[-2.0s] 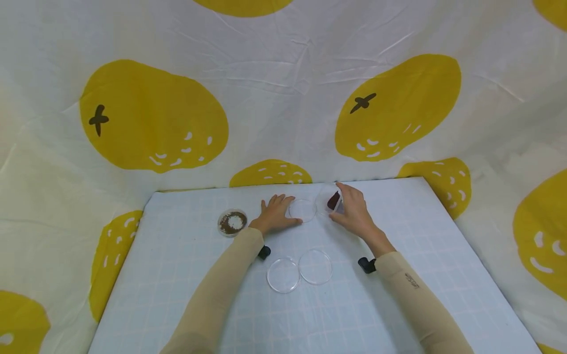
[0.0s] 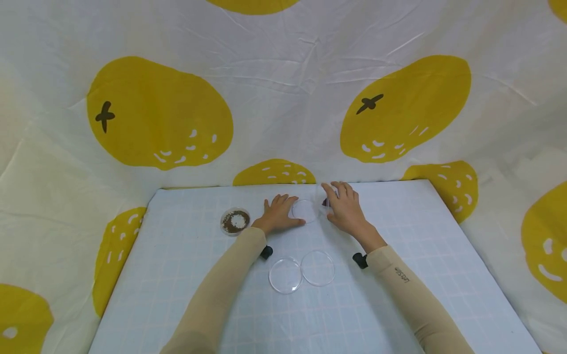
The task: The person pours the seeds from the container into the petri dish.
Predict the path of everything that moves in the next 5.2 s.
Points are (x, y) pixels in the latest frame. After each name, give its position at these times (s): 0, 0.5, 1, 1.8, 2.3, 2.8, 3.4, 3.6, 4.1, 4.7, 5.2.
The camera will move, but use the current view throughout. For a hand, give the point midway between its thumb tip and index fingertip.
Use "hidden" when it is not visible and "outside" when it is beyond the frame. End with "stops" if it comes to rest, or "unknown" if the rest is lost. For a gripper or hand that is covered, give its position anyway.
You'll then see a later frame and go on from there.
clear plastic seed container: (323, 200) (322, 198) (321, 198) (320, 199) (319, 199) (319, 197) (321, 199) (325, 199) (336, 199) (352, 199) (360, 201)
right hand: (326, 200) (324, 200) (323, 201) (322, 200) (321, 200) (320, 200) (323, 201) (326, 200) (339, 199) (357, 202) (369, 204)

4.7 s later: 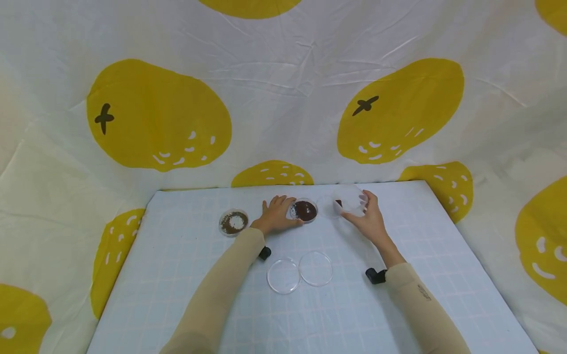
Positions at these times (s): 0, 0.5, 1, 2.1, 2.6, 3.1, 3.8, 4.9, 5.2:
clear plastic seed container: (349, 200) (357, 202) (372, 205) (392, 213) stops
right hand: (354, 202) (366, 204) (381, 208) (402, 216) (406, 209) (382, 198) (347, 202) (334, 210) (335, 210)

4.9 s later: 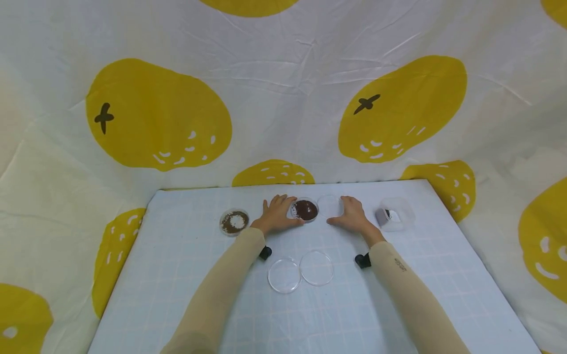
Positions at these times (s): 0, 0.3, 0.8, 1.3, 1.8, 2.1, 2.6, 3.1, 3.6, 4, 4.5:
clear petri dish lid: (330, 206) (331, 207) (333, 209) (336, 208) (333, 205) (327, 203) (321, 203) (317, 203) (314, 203) (310, 203) (306, 205)
right hand: (336, 209) (336, 209) (337, 210) (335, 207) (327, 204) (319, 203) (315, 203) (312, 202) (310, 204) (307, 204) (304, 205)

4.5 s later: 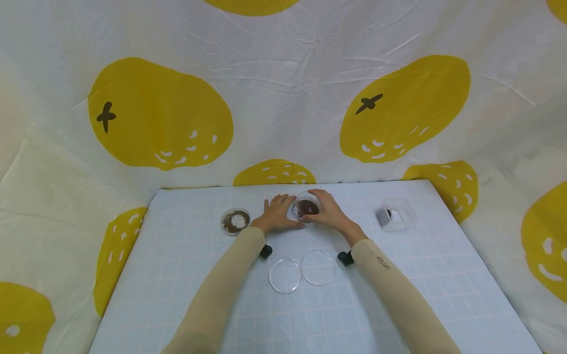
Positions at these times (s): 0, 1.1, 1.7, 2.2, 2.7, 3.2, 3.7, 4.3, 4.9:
left hand: (299, 212) (297, 212) (297, 213) (293, 215) (286, 231) (276, 263) (276, 276) stops
right hand: (305, 205) (301, 208) (301, 208) (309, 206) (331, 216) (342, 241) (356, 239) (409, 220) (403, 217)

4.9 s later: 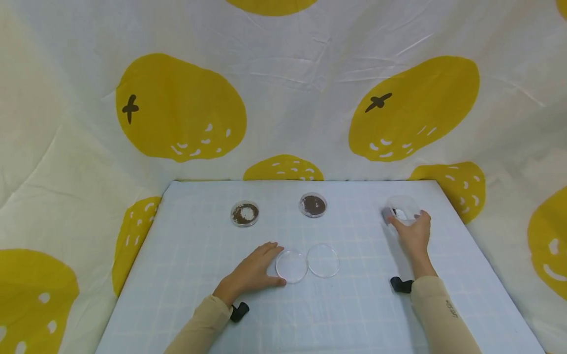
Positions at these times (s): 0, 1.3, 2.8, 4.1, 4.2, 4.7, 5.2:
clear plastic seed container: (401, 211) (375, 218) (328, 238) (314, 247) stops
right hand: (409, 215) (381, 220) (334, 241) (317, 253) (316, 254) (313, 256) (311, 255)

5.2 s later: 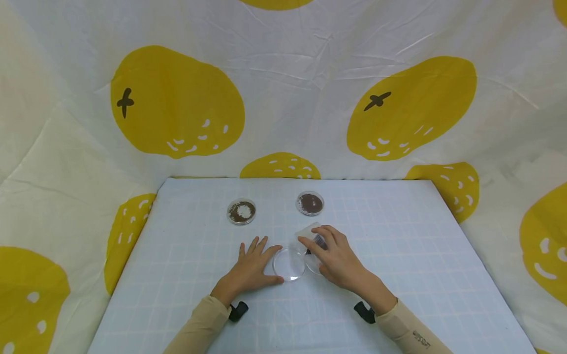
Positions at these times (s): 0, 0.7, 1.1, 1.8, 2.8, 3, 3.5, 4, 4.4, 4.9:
clear plastic seed container: (309, 243) (308, 242) (307, 242) (307, 241) (309, 244) (312, 243) (326, 233) (344, 220) (368, 214) (378, 212)
right hand: (309, 253) (306, 254) (305, 255) (304, 255) (309, 252) (316, 247) (331, 235) (351, 224) (373, 216) (383, 216)

